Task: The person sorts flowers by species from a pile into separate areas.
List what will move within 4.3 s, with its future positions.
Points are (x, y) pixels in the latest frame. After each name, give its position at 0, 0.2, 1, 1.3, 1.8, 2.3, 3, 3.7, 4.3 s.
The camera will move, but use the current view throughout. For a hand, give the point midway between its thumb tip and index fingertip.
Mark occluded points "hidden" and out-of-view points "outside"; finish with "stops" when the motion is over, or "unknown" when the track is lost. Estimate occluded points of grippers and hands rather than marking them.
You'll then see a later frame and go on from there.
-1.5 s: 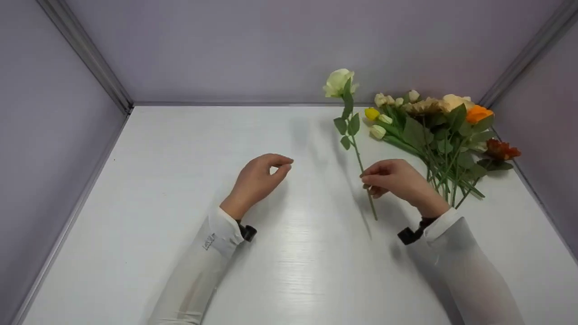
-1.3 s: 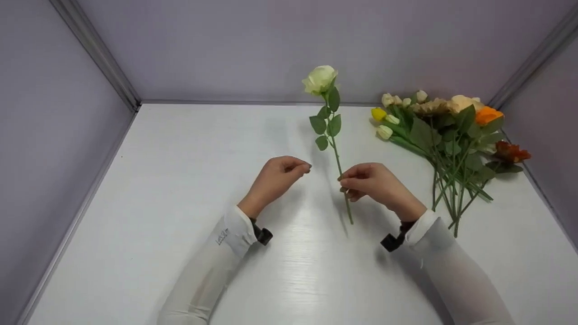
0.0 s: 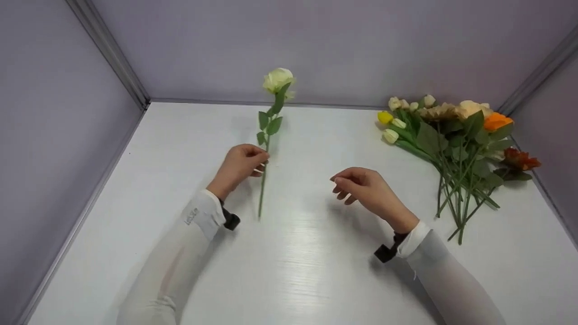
pale green-white rose: (269, 134) (224, 133) (170, 144) stops
left hand: (269, 155) (224, 152) (167, 165) (163, 156) (235, 134) (309, 155) unknown
right hand: (334, 181) (337, 176) (341, 174) (341, 175) (349, 170) (380, 159) (383, 161) (462, 155) (465, 163)

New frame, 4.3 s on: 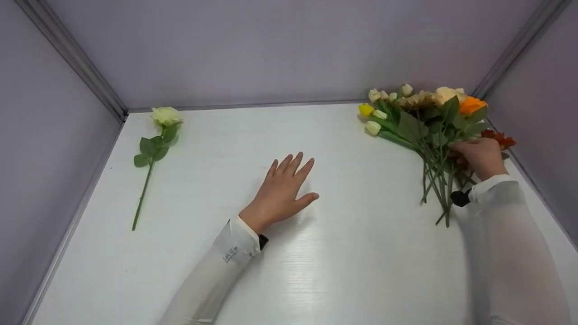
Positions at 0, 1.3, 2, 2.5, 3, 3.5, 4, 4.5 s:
orange rose: (462, 129) (360, 137) (332, 148) (330, 150) (278, 146) (167, 149) stops
right hand: (446, 148) (358, 143) (330, 156) stops

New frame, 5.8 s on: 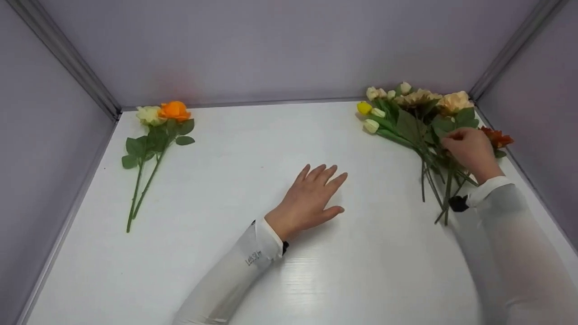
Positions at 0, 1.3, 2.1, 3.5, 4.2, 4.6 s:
peach rose: (453, 132) hidden (359, 118) (276, 130) (171, 147) (174, 150)
left hand: (344, 189) (343, 193) (331, 184) (262, 184) (151, 194) (153, 195)

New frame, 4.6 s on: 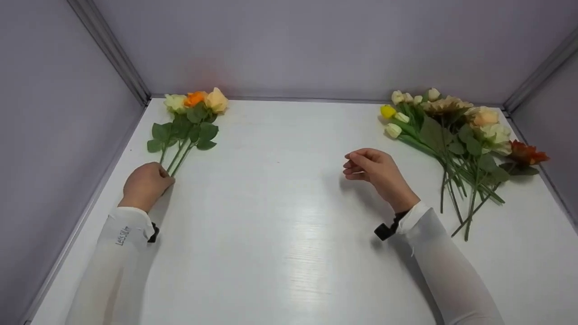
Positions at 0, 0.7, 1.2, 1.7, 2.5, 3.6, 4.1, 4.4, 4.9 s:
full pale green-white rose: (483, 158) (483, 158) (483, 158) (488, 158) (494, 158) (368, 123) (370, 127) (362, 129) (232, 119)
left hand: (173, 179) (288, 151) (351, 177) (364, 200) (363, 199) (349, 188) (349, 186) (335, 185) (228, 171)
right hand: (348, 156) (365, 152) (410, 142) unknown

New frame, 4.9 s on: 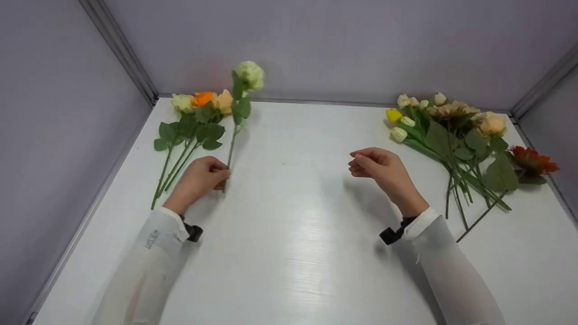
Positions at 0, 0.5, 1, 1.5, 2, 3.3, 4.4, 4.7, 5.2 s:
full pale green-white rose: (238, 119) (178, 129) (183, 131) stops
open peach rose: (479, 145) (479, 145) (479, 145) (479, 145) (479, 145) (480, 148) (455, 128) (387, 125) (369, 127)
left hand: (233, 171) (182, 170) (181, 171) (261, 158) (345, 173) (363, 204) (359, 190) (352, 188) (349, 184)
right hand: (352, 156) (342, 164) (342, 165) (353, 162) (380, 150) (472, 166) (441, 144) (379, 148) (359, 150)

